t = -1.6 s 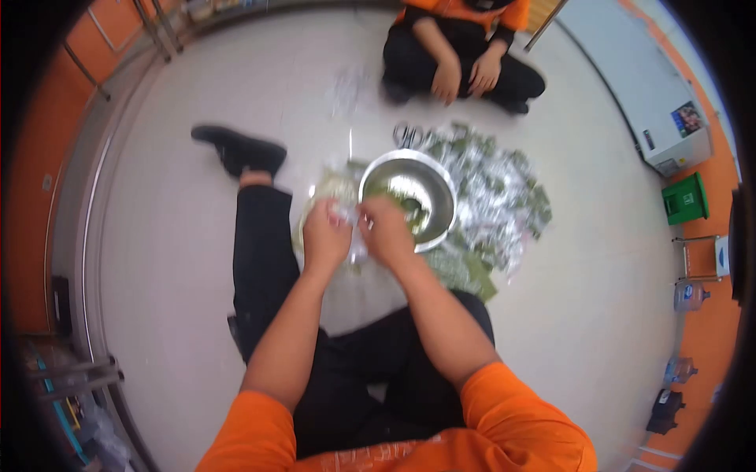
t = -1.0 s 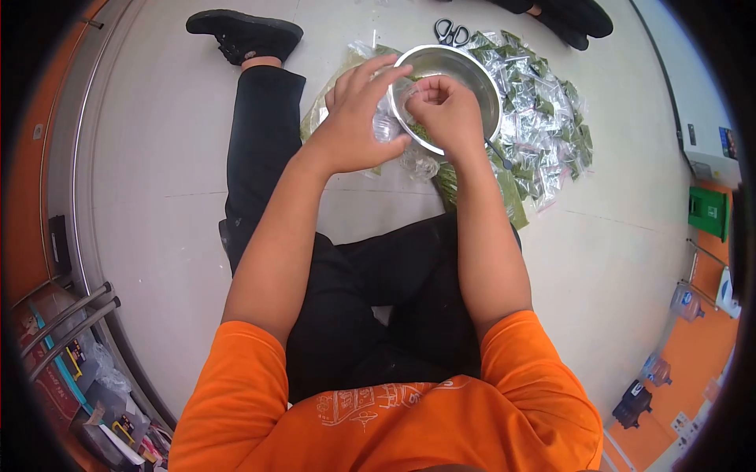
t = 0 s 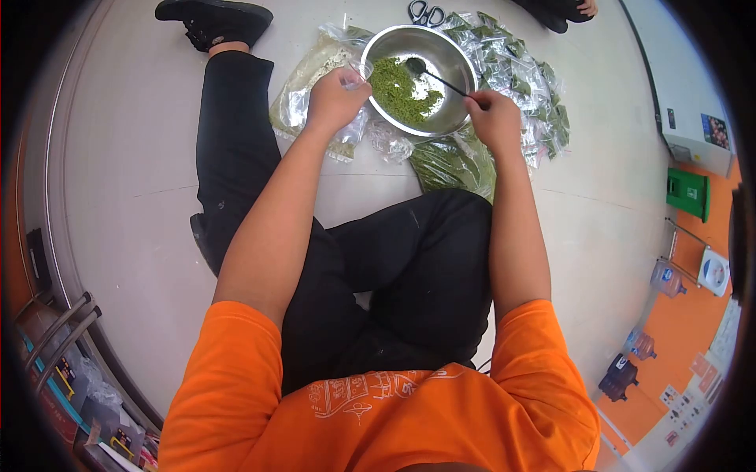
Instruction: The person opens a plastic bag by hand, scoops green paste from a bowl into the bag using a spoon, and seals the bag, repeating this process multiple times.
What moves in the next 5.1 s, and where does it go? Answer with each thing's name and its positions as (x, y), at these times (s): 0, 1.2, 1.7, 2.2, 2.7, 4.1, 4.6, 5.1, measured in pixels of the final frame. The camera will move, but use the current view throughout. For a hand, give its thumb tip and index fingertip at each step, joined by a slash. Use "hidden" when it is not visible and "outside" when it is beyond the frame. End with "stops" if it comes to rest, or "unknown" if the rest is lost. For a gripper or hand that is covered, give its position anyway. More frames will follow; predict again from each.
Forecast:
black long-handled spoon: (444, 81) (466, 90) (473, 95) (475, 91) (466, 83) (442, 102) stops
small clear zip bag: (357, 76) (381, 70) (396, 73) (407, 80) (408, 75) (375, 27) (354, 31) (354, 31)
left hand: (370, 86)/(355, 85) (377, 87)/(374, 76) (395, 88)/(394, 78) (410, 98)/(401, 71) (425, 93)/(408, 69) (330, 74)/(295, 45) (283, 64)/(260, 53) (296, 72)/(274, 57)
right hand: (465, 104)/(468, 101) (507, 125)/(502, 124) (517, 124)/(513, 125) (520, 112)/(515, 115) (519, 113)/(517, 107) (387, 27)/(388, 21) (334, 87)/(330, 79) (330, 122)/(332, 111)

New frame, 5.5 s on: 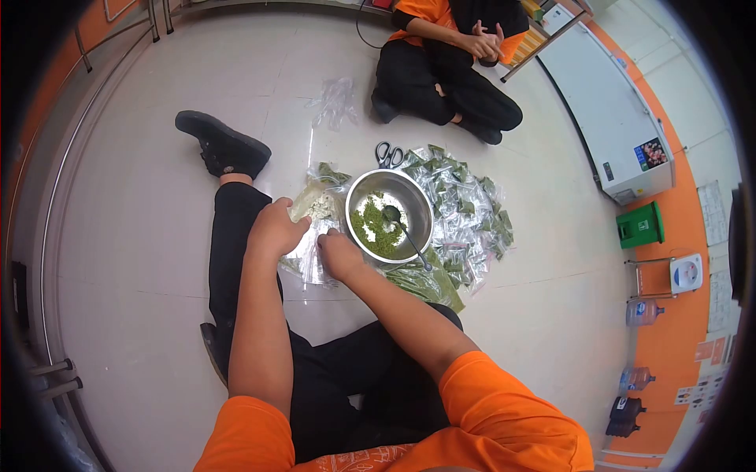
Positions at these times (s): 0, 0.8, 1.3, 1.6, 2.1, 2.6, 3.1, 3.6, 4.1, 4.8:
small clear zip bag: (321, 240) (332, 230) (334, 224) (343, 219) (339, 220) stops
left hand: (306, 220)/(286, 203) (323, 221)/(315, 206) (330, 206)/(323, 196) (344, 212)/(335, 209) (337, 215)/(331, 210) (328, 213)/(326, 207) (332, 216)/(325, 213) (333, 215)/(328, 212) (333, 221)/(328, 222) (332, 222)/(323, 223)
right hand: (320, 252)/(324, 249) (336, 239)/(337, 240) (340, 228)/(342, 229) (342, 220)/(345, 217) (341, 223)/(344, 222) (335, 223)/(338, 218) (334, 226)/(335, 221) (337, 223)/(338, 222) (338, 222)/(337, 217) (343, 218)/(343, 209)

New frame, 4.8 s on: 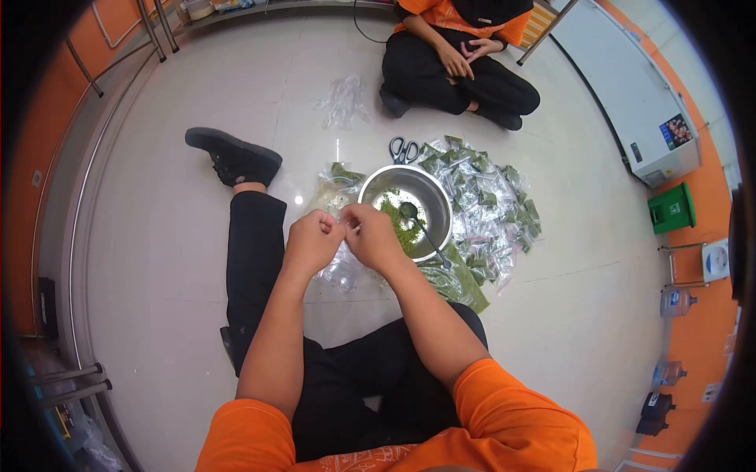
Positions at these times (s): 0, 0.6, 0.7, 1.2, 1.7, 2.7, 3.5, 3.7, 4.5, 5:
black long-handled spoon: (423, 231) (423, 231) (423, 231) (423, 231) (424, 227) (426, 219) (414, 247) (437, 231) (414, 257) (417, 228)
small clear zip bag: (343, 222) (333, 207) (340, 206) (334, 207) (352, 214) (360, 231) stops
left hand: (338, 225)/(330, 226) (332, 206)/(321, 198) (336, 210)/(327, 200) (334, 213)/(320, 197) (349, 235)/(347, 197) (370, 233)/(359, 227) (372, 236)/(364, 227) stops
right hand: (349, 220)/(348, 210) (344, 213)/(342, 205) (346, 212)/(347, 198) (346, 210)/(345, 202) (359, 212)/(363, 201) (442, 242)/(445, 237) (446, 260)/(441, 254) (457, 253)/(454, 246) (425, 260)/(425, 258) (453, 237)/(444, 237)

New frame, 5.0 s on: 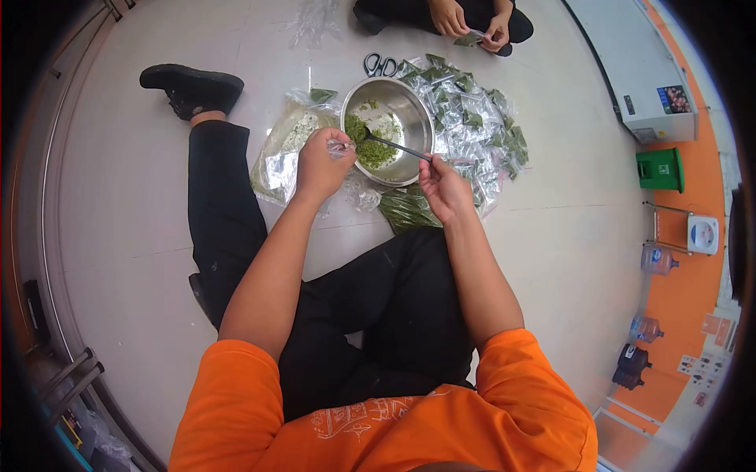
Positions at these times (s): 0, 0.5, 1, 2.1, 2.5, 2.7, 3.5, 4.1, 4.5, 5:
black long-handled spoon: (396, 145) (418, 138) (444, 130) (433, 130) (391, 123) stops
small clear zip bag: (338, 147) (333, 142) (378, 123) (379, 126) (379, 140) (376, 128) (385, 156) (383, 151) (365, 153) (356, 154)
left hand: (350, 152)/(341, 142) (336, 145)/(325, 134) (390, 132)/(378, 110) (398, 131)/(385, 113) (380, 149)/(376, 120) (380, 143)/(374, 112) (372, 147)/(368, 128) (376, 128)/(377, 127) (353, 138)/(345, 141) (343, 146)/(339, 143)
right hand: (437, 156)/(426, 155) (460, 155)/(450, 154) (493, 145)/(478, 141) (466, 152)/(462, 148) (391, 152)/(392, 139) (384, 147)/(385, 141) (424, 144)/(421, 136) (404, 147)/(404, 142) (387, 154)/(389, 139) (375, 156)/(375, 153)

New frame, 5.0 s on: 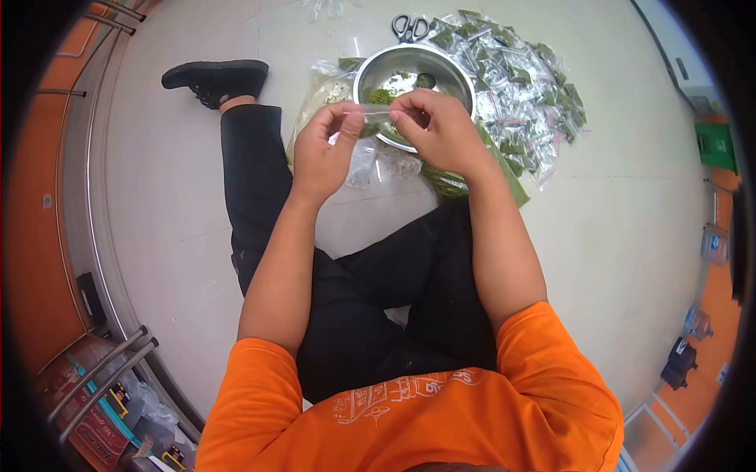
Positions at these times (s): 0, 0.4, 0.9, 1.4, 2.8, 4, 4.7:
small clear zip bag: (374, 120) (370, 125) (406, 115) hidden hidden hidden hidden
small zip bag of green paste: (348, 64) (348, 64) (348, 64) (348, 64) (369, 97) stops
left hand: (357, 114)/(357, 111) (364, 118)/(362, 114) (368, 119)/(356, 102) (342, 150)/(323, 136) (343, 93)/(337, 80) (343, 90)/(345, 87) (336, 85)/(343, 86)
right hand: (395, 120)/(397, 117) (382, 123)/(385, 118) (430, 97)/(434, 93) (395, 126)/(403, 111) (376, 97)/(380, 88) (380, 87)/(384, 84) (373, 91)/(376, 93)

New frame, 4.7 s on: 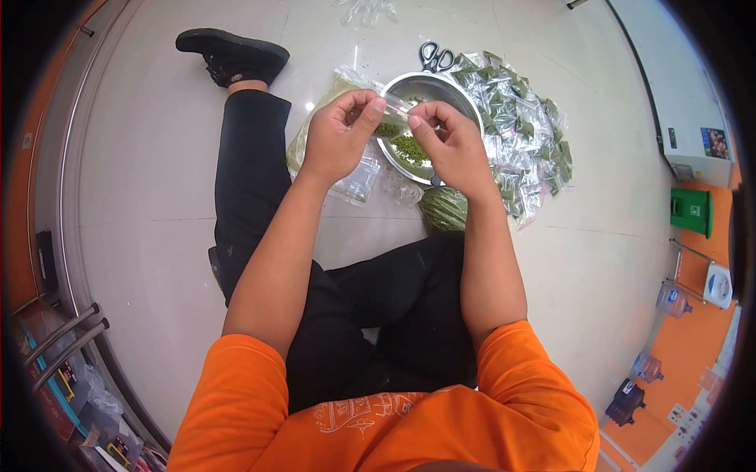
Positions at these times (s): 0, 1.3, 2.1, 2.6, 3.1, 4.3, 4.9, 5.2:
small clear zip bag: hidden hidden (367, 111) (365, 125) (383, 119) (377, 116) (370, 125) (360, 126)
left hand: (381, 103)/(383, 104) (317, 102)/(304, 95) (345, 112)/(336, 105) (351, 114)/(351, 109) (380, 112)/(371, 109) (370, 118)/(370, 110) (362, 124)/(365, 118) (352, 125)/(351, 120)
right hand: (415, 119)/(414, 121) (432, 119)/(450, 108) (366, 129)/(367, 131) (381, 132)/(381, 127) (386, 121)/(388, 120) (379, 122)/(387, 121) (372, 131)/(379, 129) (371, 122)/(378, 122)

